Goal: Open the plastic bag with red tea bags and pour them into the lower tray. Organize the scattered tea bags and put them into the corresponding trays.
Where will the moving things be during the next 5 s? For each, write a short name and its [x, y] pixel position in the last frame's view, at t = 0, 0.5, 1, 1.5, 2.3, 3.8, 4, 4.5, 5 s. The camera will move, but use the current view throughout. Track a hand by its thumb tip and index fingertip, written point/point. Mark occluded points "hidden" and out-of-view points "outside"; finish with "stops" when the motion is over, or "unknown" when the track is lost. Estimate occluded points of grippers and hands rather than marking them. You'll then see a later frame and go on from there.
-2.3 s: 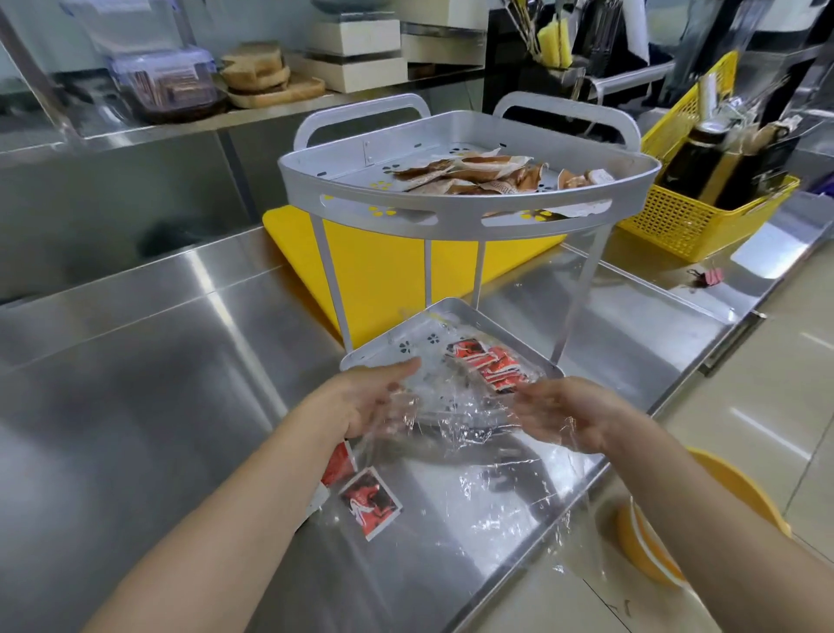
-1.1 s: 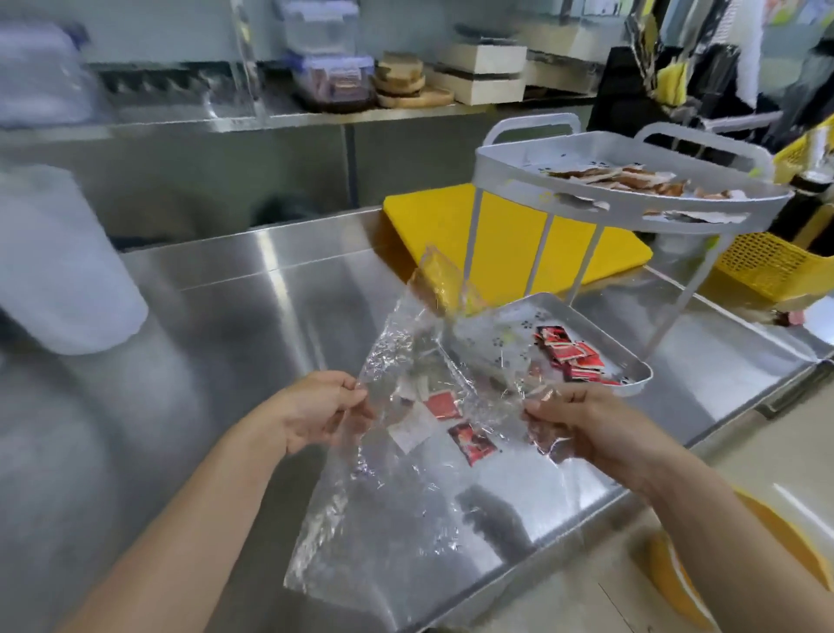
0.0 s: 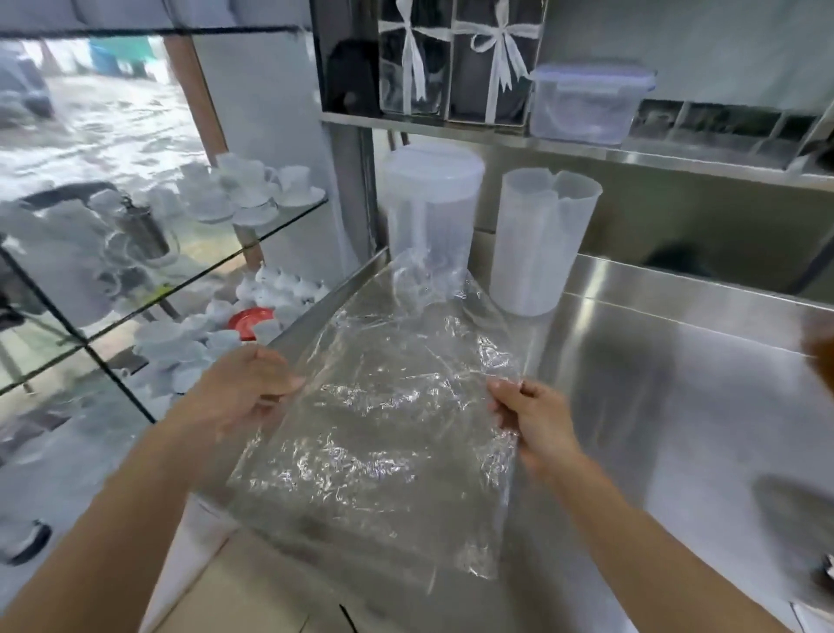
clear plastic bag: [391, 424] [374, 447] [370, 402] stops
white sachet: [816, 617] [816, 617] [816, 617] [816, 617] [816, 617] outside outside outside outside
left hand: [298, 386]/[284, 382] [287, 446]/[293, 452] [574, 435]/[553, 405] outside/[806, 571] outside/[795, 577] outside/[812, 593] outside/[807, 573] outside/[812, 592] outside
right hand: [487, 388]/[488, 395] [443, 419]/[447, 431] [660, 471]/[687, 453] outside outside outside outside outside outside

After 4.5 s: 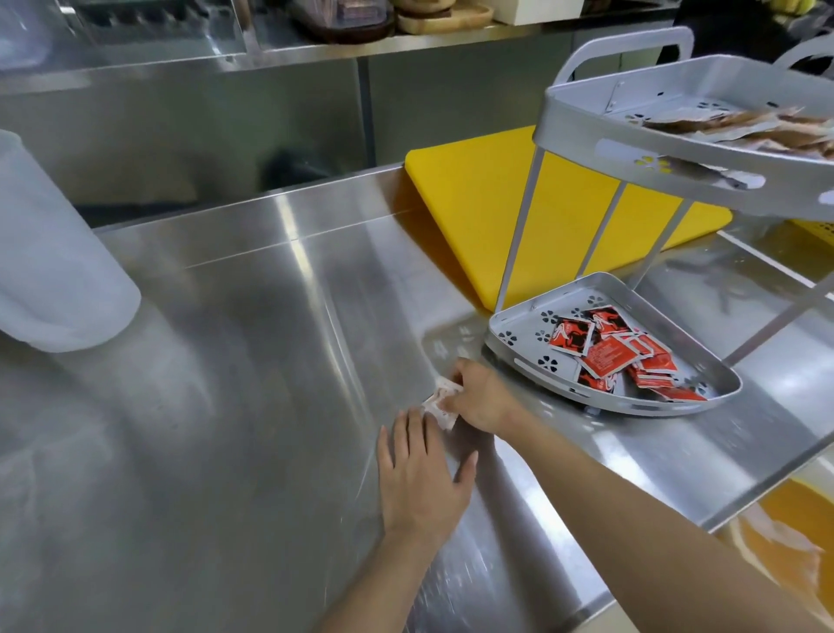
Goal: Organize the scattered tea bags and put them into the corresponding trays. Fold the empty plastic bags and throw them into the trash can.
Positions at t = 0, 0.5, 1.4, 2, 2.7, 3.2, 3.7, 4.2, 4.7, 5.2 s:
clear plastic bag: outside outside outside outside outside [227, 551] [251, 540] [256, 525] [228, 500] [245, 509]
white sachet: [440, 409] [515, 293] hidden hidden hidden hidden hidden hidden hidden hidden
white sachet: [446, 393] [527, 275] hidden hidden hidden hidden hidden hidden hidden hidden
left hand: [469, 452]/[426, 422] [485, 449]/[447, 421] [389, 430]/[360, 390] outside outside [73, 532]/[17, 553] [88, 538]/[75, 555] [100, 534]/[76, 556] [45, 516]/[19, 522] [76, 526]/outside
right hand: [443, 398]/[453, 390] [499, 287]/[527, 277] [393, 224]/[398, 199] outside/[46, 558] [87, 606]/[86, 588] [223, 517]/[234, 495] [264, 481]/[287, 475] [234, 448]/[246, 437] [225, 435]/[230, 414] [239, 424]/[272, 398]

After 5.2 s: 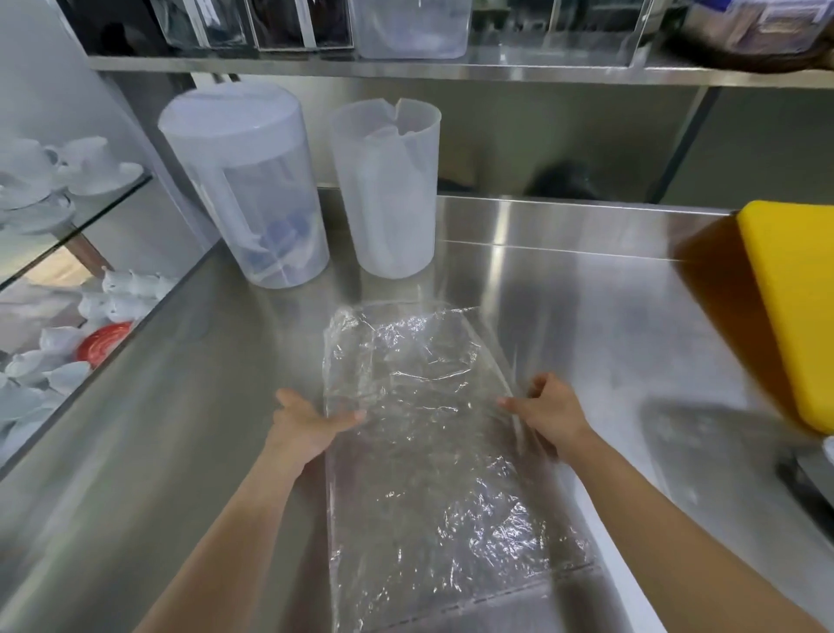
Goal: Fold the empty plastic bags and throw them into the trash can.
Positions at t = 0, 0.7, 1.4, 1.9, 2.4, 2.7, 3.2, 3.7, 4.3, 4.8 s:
clear plastic bag: [437, 463] [438, 469] [457, 436] [456, 456] [517, 438] [579, 340] [648, 423] [643, 448] [641, 555] [708, 415]
left hand: [365, 409]/[296, 400] [361, 436]/[356, 426] [346, 398]/[358, 384] [340, 377]/[360, 403] [422, 277]/[421, 203] [552, 382]/[432, 273] [572, 416]/[555, 387] [561, 393]/[561, 403] [539, 441]/[572, 494] [691, 454]/[552, 299]
right hand: [493, 398]/[524, 390] [511, 429]/[510, 421] [559, 415]/[549, 406] [624, 402]/[586, 418] [562, 396]/[574, 400] [609, 349]/[611, 349] [708, 431]/[700, 416] [726, 480]/[685, 433] [718, 476]/[695, 436] [721, 408]/[756, 439]

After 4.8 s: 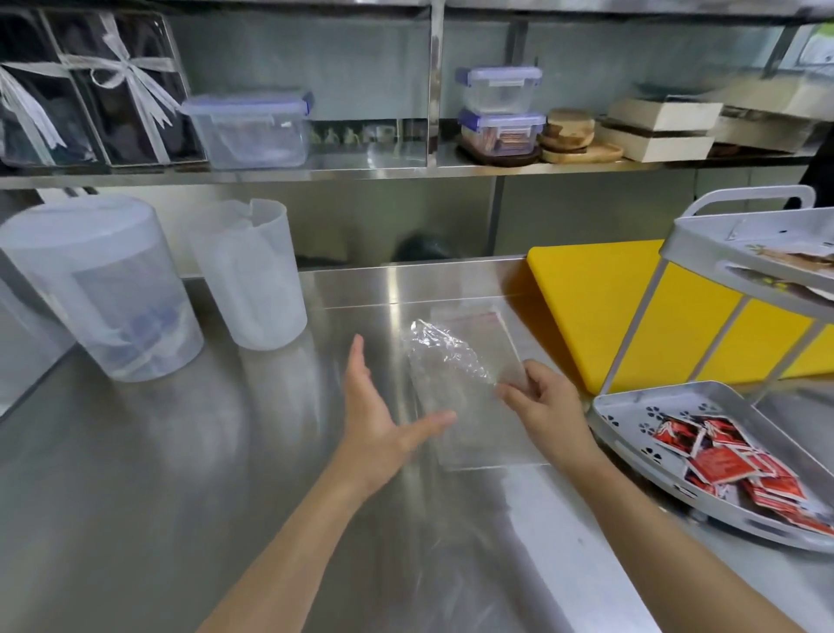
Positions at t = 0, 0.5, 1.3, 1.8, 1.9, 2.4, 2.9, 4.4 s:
clear plastic bag: [472, 388] [446, 436] [443, 442] [435, 490] [437, 489] [428, 465] [530, 497] outside
left hand: [456, 413]/[364, 332] [431, 440]/[434, 418] [398, 438]/[408, 419] [397, 427]/[404, 439] [420, 486]/[384, 432] [399, 493]/[381, 459] [495, 511]/[490, 491] outside
right hand: [496, 385]/[510, 398] [479, 433]/[465, 404] [484, 446]/[472, 434] [497, 442]/[470, 460] [497, 441]/[467, 459] [486, 424]/[473, 399] [572, 510]/[569, 490] outside

